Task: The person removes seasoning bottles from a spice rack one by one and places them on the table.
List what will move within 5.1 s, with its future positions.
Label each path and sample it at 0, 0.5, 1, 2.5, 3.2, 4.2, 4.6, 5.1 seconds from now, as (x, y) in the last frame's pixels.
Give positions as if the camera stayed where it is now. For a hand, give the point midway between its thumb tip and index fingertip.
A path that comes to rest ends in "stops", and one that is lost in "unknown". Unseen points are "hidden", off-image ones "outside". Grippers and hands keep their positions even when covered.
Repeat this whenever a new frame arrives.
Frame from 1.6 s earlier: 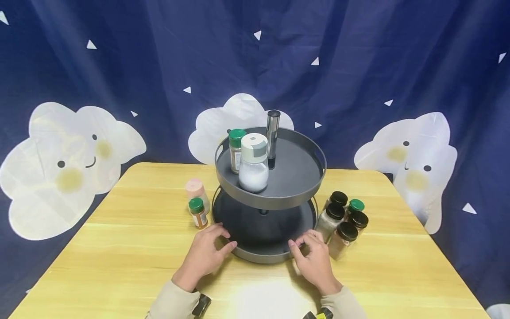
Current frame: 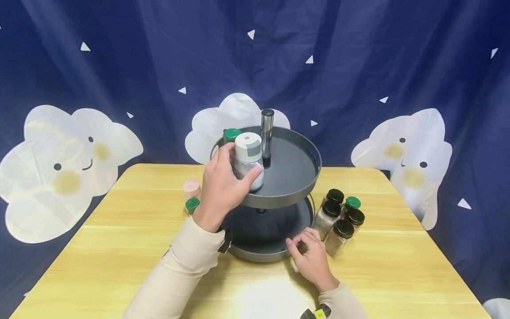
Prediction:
glass salt dispenser with white and gray cap: (249, 162) (249, 163) (249, 163) (251, 162) (252, 161) (250, 155) (248, 151) (244, 147)
left hand: (246, 156) (245, 156) (244, 155) (249, 154) (250, 152) (248, 145) (246, 141) (241, 136)

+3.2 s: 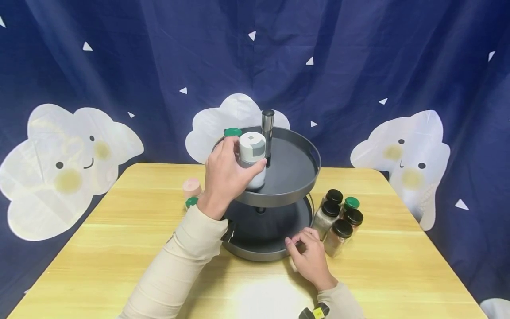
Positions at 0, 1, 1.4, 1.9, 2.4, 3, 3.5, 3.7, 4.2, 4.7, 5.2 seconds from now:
glass salt dispenser with white and gray cap: (253, 161) (250, 155) (248, 151) (244, 147) (238, 144) (226, 143) (209, 140) (203, 140) (189, 143) (177, 153) (170, 164)
left hand: (250, 152) (248, 145) (247, 141) (241, 136) (235, 134) (222, 128) (203, 128) (196, 130) (183, 133) (170, 144) (162, 156)

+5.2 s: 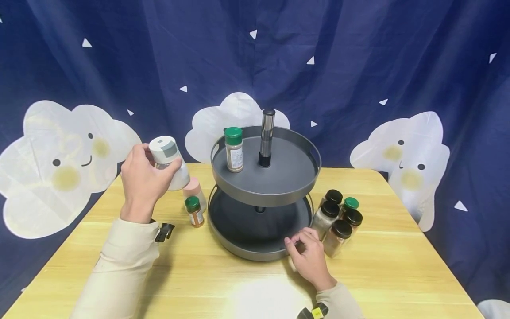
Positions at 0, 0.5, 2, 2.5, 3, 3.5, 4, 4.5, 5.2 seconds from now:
glass salt dispenser with white and gray cap: (169, 163) (166, 175) (171, 196) (172, 199) (172, 200) stops
left hand: (161, 154) (158, 167) (164, 190) (165, 194) stops

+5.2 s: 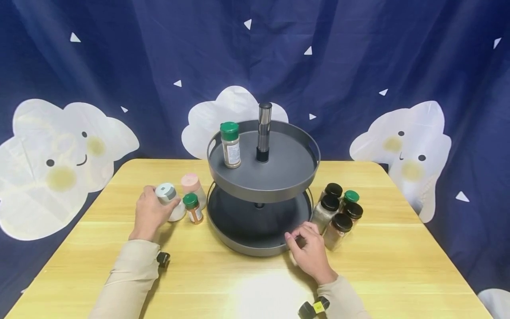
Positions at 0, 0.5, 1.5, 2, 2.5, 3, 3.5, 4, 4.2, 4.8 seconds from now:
green-capped spice bottle with white label: (230, 145) (230, 145) (231, 146) (231, 145) (229, 145) (228, 144) (225, 141) (221, 139) (219, 138) (214, 136)
left hand: (163, 195) (161, 182) (221, 132) (227, 135) (225, 135) (223, 133) (220, 131) (216, 129) (213, 129) (208, 126)

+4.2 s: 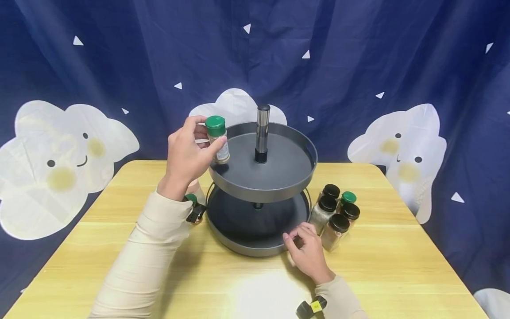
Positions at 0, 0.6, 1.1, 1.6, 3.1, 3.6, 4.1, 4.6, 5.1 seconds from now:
green-capped spice bottle with white label: (218, 139) (213, 138) (209, 135) (201, 135) (179, 156) (175, 166) (174, 176) (171, 184) (169, 192)
left hand: (213, 130) (208, 127) (203, 125) (193, 125) (172, 143) (168, 154) (165, 166) (166, 174) (165, 184)

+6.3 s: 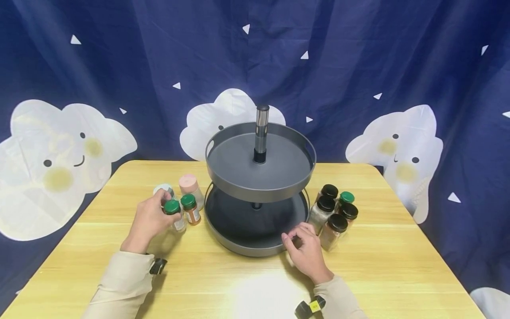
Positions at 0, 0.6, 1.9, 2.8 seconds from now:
left hand: (172, 209) (173, 212) (172, 210) (212, 216)

